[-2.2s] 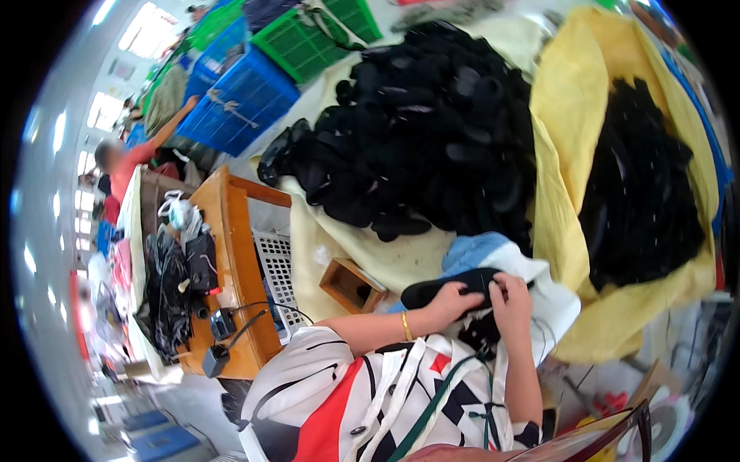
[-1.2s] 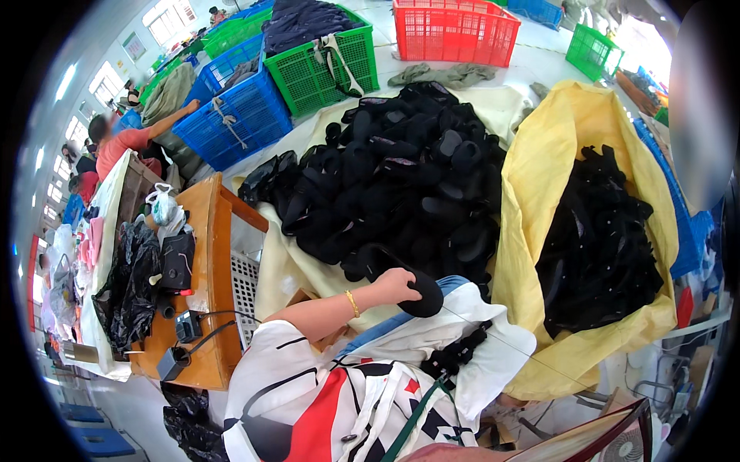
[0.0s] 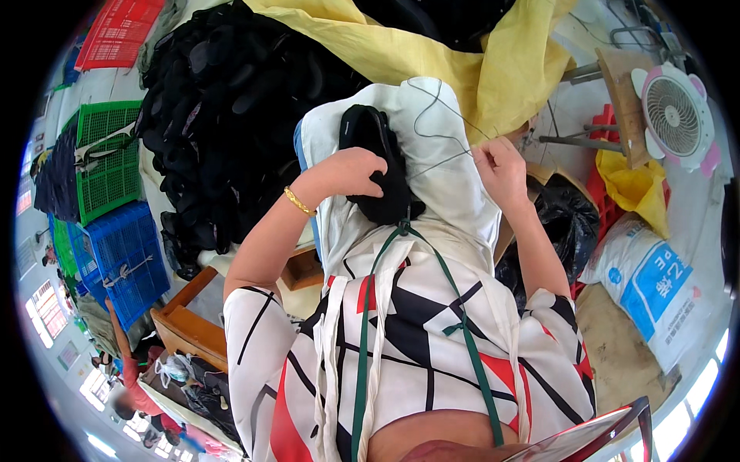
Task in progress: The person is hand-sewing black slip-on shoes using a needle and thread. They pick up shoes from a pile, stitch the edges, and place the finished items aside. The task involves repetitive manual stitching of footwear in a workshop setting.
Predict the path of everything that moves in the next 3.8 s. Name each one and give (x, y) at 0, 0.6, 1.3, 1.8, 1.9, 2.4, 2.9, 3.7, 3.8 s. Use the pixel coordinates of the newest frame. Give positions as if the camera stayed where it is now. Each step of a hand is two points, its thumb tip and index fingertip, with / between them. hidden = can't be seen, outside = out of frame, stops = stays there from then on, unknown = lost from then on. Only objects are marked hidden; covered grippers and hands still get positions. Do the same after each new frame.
sewing needle with black thread: (474, 150) (468, 156) (518, 161) (471, 184) (417, 186) (393, 189) (393, 189) (401, 195) (403, 195)
small black bow with silver bead: hidden (364, 168) (384, 186) (385, 184) (383, 185) (382, 186) (384, 186) (397, 191) (397, 190)
left hand: (376, 194)/(377, 175) (378, 170)/(375, 172) (392, 188)/(387, 184) (377, 178)/(382, 186) (375, 179)/(380, 187) (374, 180)/(379, 187) (377, 181)/(381, 185) (392, 191)/(392, 188) (392, 191)/(393, 188)
right hand: (475, 151)/(483, 154) (470, 156)/(476, 159) (521, 164)/(528, 168) (474, 185)/(471, 179) (429, 193)/(425, 189) (406, 196)/(401, 190) stops

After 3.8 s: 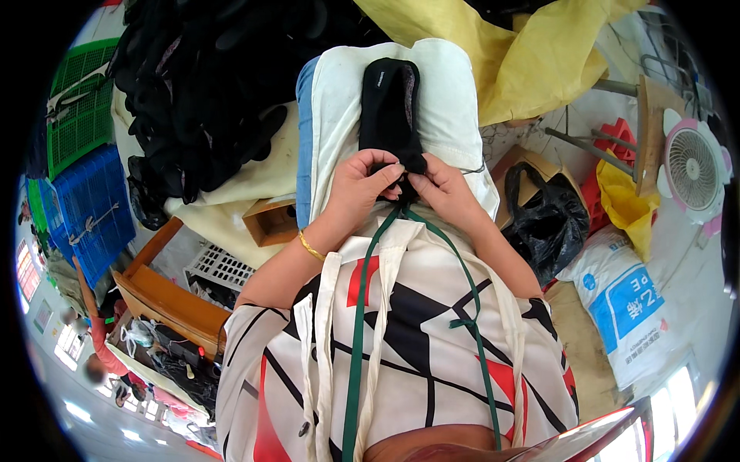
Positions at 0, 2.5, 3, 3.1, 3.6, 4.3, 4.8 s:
sewing needle with black thread: (407, 172) hidden hidden hidden (677, 238) (404, 167) (399, 167)
small black bow with silver bead: (402, 165) (428, 196) (411, 195) (410, 190) (396, 181) hidden hidden
left hand: (397, 166)/(397, 161) (414, 198)/(419, 188) (396, 197)/(401, 188) (397, 193)/(402, 184) (392, 188)/(394, 178) stops

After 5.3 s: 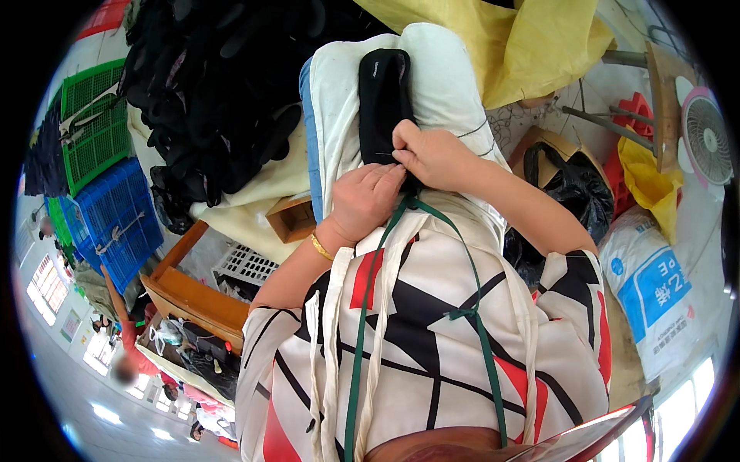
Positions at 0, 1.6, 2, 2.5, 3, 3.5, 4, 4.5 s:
sewing needle with black thread: (394, 157) (610, 22) (404, 159) (403, 163) (400, 165) (399, 161) (394, 159) (381, 158)
left hand: (396, 181)/(401, 170) (399, 169)/(396, 159) (392, 170)/(385, 160) (391, 169)/(386, 161) (390, 171)/(384, 165) (392, 175)/(390, 164) (392, 181)/(394, 167) (390, 185)/(395, 171)
right hand: (399, 155)/(404, 143) (625, 6)/outside (416, 165)/(414, 158) (420, 171)/(413, 164) (413, 173)/(416, 167) (404, 161)/(410, 158) (398, 155)/(402, 151) (387, 161)/(390, 156)

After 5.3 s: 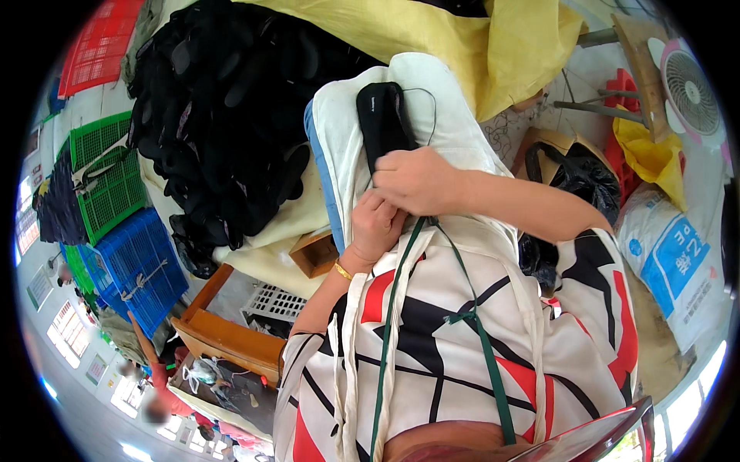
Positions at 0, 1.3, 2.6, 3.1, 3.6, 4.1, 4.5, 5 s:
black slip-on shoe: (387, 133) (397, 145) (392, 148) (381, 141) (338, 176) (370, 161) stops
sewing needle with black thread: (373, 181) hidden (400, 119) (447, 87) (570, 66) (384, 98) (360, 120) (356, 123)
small black bow with silver bead: hidden (411, 186) (409, 176) (362, 165) (307, 154) (348, 133) (348, 142) (354, 147)
left hand: (401, 208)/(403, 198) (407, 194)/(404, 183) (403, 196)/(376, 187) (381, 193)/(367, 195) (298, 126)/(306, 116) (346, 144)/(334, 139) (347, 155)/(338, 148) (352, 158)/(343, 151)
right hand: (383, 190)/(394, 185) (514, 2)/outside (404, 136)/(416, 136) (444, 90)/(442, 84) (574, 70)/(575, 68) (390, 120)/(385, 102) (364, 146)/(354, 132) (365, 147)/(359, 136)

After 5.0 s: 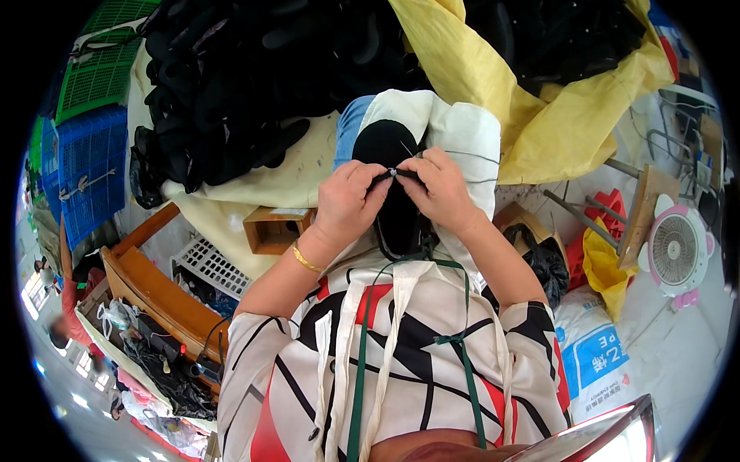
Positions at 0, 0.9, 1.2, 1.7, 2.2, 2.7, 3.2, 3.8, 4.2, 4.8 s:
sewing needle with black thread: (407, 150) (425, 152) (424, 159) (430, 156) (435, 190) (487, 200) (422, 166) (386, 164) stops
small black bow with silver bead: (393, 172) (385, 156) (383, 154) (383, 156) (371, 167) (384, 160) (379, 160) (374, 161) (373, 160) (373, 154)
left hand: (386, 182)/(382, 171) (381, 147)/(376, 160) (378, 147)/(370, 163) (376, 148)/(368, 165) (367, 160)/(359, 163) (382, 169)/(373, 158) (381, 148)/(358, 149) (371, 148)/(366, 155) (371, 147)/(367, 152) (371, 145)/(373, 152)
right hand: (403, 177)/(404, 165) (416, 172)/(429, 169) (423, 170)/(438, 167) (459, 141)/(455, 174) (459, 175)/(458, 208) (489, 210)/(489, 201) (426, 176)/(422, 173) (397, 174)/(394, 169) (391, 168)/(393, 164) (389, 166)/(392, 159)

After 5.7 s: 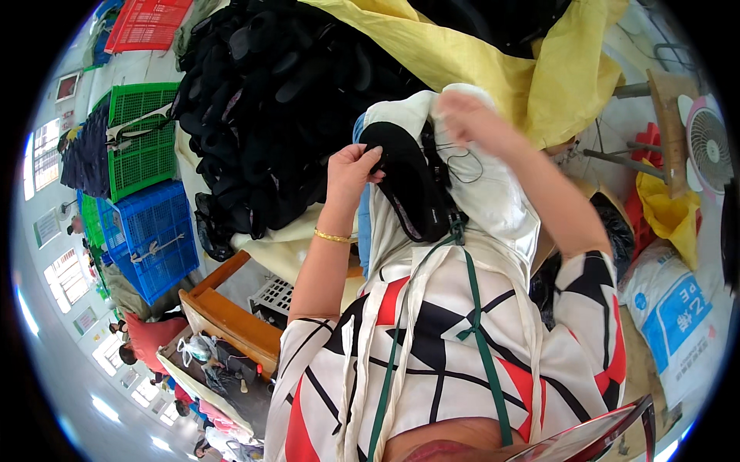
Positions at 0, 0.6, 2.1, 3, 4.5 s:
black slip-on shoe: (406, 181) (408, 181) (416, 215) (430, 215) (430, 212)
sewing needle with black thread: (441, 102) (517, 67) (466, 183) (515, 129) (672, 175)
left hand: (378, 147)/(379, 154) (380, 147)/(374, 150) (408, 184)/(420, 167) (433, 197)/(428, 201) (421, 193)/(419, 194)
right hand: (441, 108)/(436, 110) (528, 87)/(516, 69) (494, 156)/(485, 186) (520, 139)/(517, 124) (665, 168)/(666, 169)

